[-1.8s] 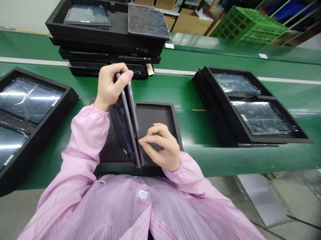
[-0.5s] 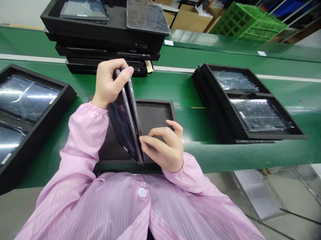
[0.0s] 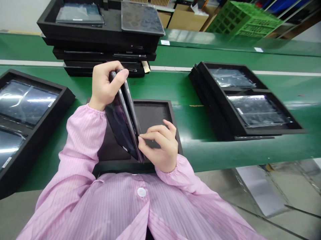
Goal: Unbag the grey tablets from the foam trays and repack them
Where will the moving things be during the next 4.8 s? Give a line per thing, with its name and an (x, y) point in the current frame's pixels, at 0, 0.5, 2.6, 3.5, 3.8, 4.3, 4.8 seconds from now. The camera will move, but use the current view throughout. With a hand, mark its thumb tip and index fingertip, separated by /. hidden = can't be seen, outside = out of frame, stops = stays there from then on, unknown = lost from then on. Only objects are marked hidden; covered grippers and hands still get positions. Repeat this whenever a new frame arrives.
grey tablet in plastic wrap: (121, 121) (120, 120) (61, 171) (87, 145) (85, 146) (82, 148) (86, 145)
grey tablet in plastic wrap: (132, 115) (131, 116) (161, 115) (166, 128) stops
grey tablet in plastic wrap: (141, 19) (141, 19) (141, 19) (141, 19) (139, 15) (146, 63) (118, 118)
left hand: (131, 68)/(122, 83) (127, 69)/(119, 81) outside/(10, 140) (80, 101)/(77, 113) (79, 101)/(76, 113) (68, 103)/(67, 116) (66, 108)/(64, 118)
right hand: (142, 134)/(143, 139) (144, 135)/(143, 135) (170, 119)/(163, 119) (174, 40)/(170, 49) (156, 12)/(154, 23) (172, 69)/(168, 80) (136, 128)/(135, 124)

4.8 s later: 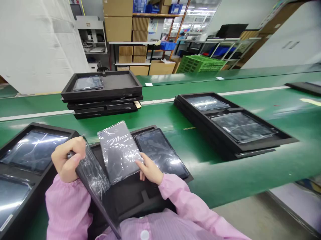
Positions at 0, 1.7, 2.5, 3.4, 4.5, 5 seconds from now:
grey tablet in plastic wrap: (95, 183) (97, 178) (90, 171) (93, 174) (112, 178) (116, 173)
grey tablet in plastic wrap: (161, 155) hidden (118, 82) (122, 82) stops
grey tablet in plastic wrap: (120, 152) (120, 152) (120, 152) (120, 152) hidden (124, 161)
left hand: (83, 153)/(79, 161) (86, 151)/(82, 158) (82, 145)/(80, 156) (86, 149)/(82, 157) (93, 128)/(100, 141) (100, 125)/(106, 133)

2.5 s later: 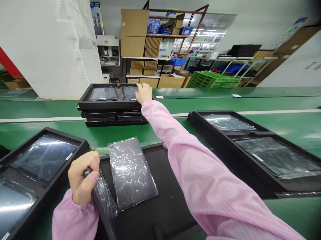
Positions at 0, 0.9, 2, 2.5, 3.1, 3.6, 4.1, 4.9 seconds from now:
grey tablet in plastic wrap: (104, 202) (108, 208) (132, 218) (136, 211) (142, 202) (104, 187) (112, 182) (120, 175)
grey tablet in plastic wrap: (132, 173) (131, 172) hidden (138, 187) (142, 171) (163, 176) stops
left hand: (98, 167)/(93, 179) (102, 172)/(96, 181) (113, 149)/(117, 162) (120, 146)/(123, 154) (125, 143)/(125, 152) (83, 149)/(79, 156) unknown
right hand: (134, 93)/(137, 86) (134, 147)/(141, 148) unknown

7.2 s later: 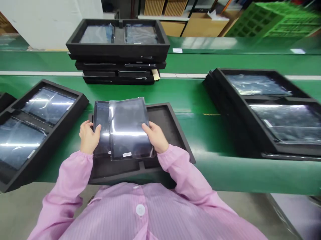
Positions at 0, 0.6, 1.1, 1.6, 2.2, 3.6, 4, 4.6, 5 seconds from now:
grey tablet in plastic wrap: (102, 128) (108, 92) (123, 124) (140, 125) (141, 131) (158, 143) (135, 130) (121, 115) (122, 115)
grey tablet in plastic wrap: (130, 129) (114, 122) (124, 131) (132, 127) (133, 133) (143, 144) (131, 134) (118, 117) (119, 117)
clear plastic film with white label: (130, 129) (114, 122) hidden hidden hidden hidden hidden hidden hidden
left hand: (100, 126)/(94, 126) (107, 125)/(103, 120) (99, 130)/(103, 130) (121, 93)/(128, 101) (120, 100)/(125, 106) (127, 107)/(136, 97) (100, 82)/(115, 93) (101, 62)/(114, 79) (103, 62)/(117, 80)
right hand: (143, 123)/(141, 127) (127, 120)/(139, 121) (133, 134)/(136, 132) (127, 173)/(132, 117) (145, 148)/(140, 123) (140, 153)/(150, 116) (140, 161)/(137, 128) (129, 143)/(125, 132) (130, 145)/(126, 134)

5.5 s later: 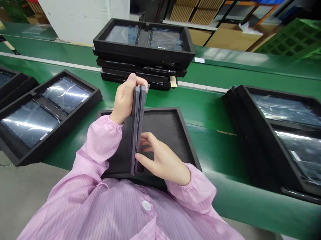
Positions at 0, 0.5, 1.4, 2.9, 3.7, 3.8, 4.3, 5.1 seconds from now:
grey tablet in plastic wrap: (141, 127) (146, 128) (150, 122) (138, 119) (161, 139) (162, 140) (160, 144) (136, 114)
grey tablet in plastic wrap: (135, 128) (137, 129) (143, 124) (132, 121) (154, 139) (155, 140) (153, 143) hidden
left hand: (132, 70)/(148, 93) (123, 82)/(137, 97) (132, 64)/(148, 91) (120, 70)/(137, 86) (168, 134)/(171, 97) (167, 138)/(171, 98) (170, 130)/(172, 104) (121, 125)/(124, 115)
right hand: (137, 155)/(137, 139) (133, 158)/(134, 140) (144, 154)/(148, 123) (137, 155)/(137, 139) (162, 128)/(162, 110) (161, 128)/(165, 111) (163, 122)/(167, 117) (148, 120)/(149, 120)

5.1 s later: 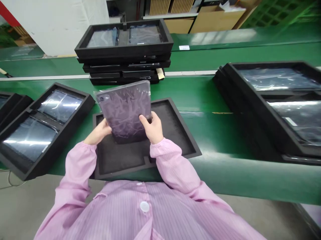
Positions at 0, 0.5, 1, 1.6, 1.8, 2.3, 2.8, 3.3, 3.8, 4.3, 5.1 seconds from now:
grey tablet in plastic wrap: (126, 112) (128, 118) (128, 118) (124, 125) (125, 125) (125, 126) (126, 124) (125, 123) (123, 123) stops
left hand: (113, 125)/(116, 115) (120, 135)/(119, 123) (119, 135)/(120, 124) (117, 130)/(117, 123) (117, 130)/(117, 123) (118, 129)/(116, 123) (117, 130)/(118, 123) (117, 133)/(118, 123) stops
right hand: (139, 115)/(141, 115) (149, 118)/(149, 121) (144, 119)/(144, 121) (161, 85)/(159, 87) (163, 79)/(164, 78) (159, 78)/(160, 77) (158, 77)/(157, 78) (110, 99)/(109, 102) (107, 99)/(107, 101) stops

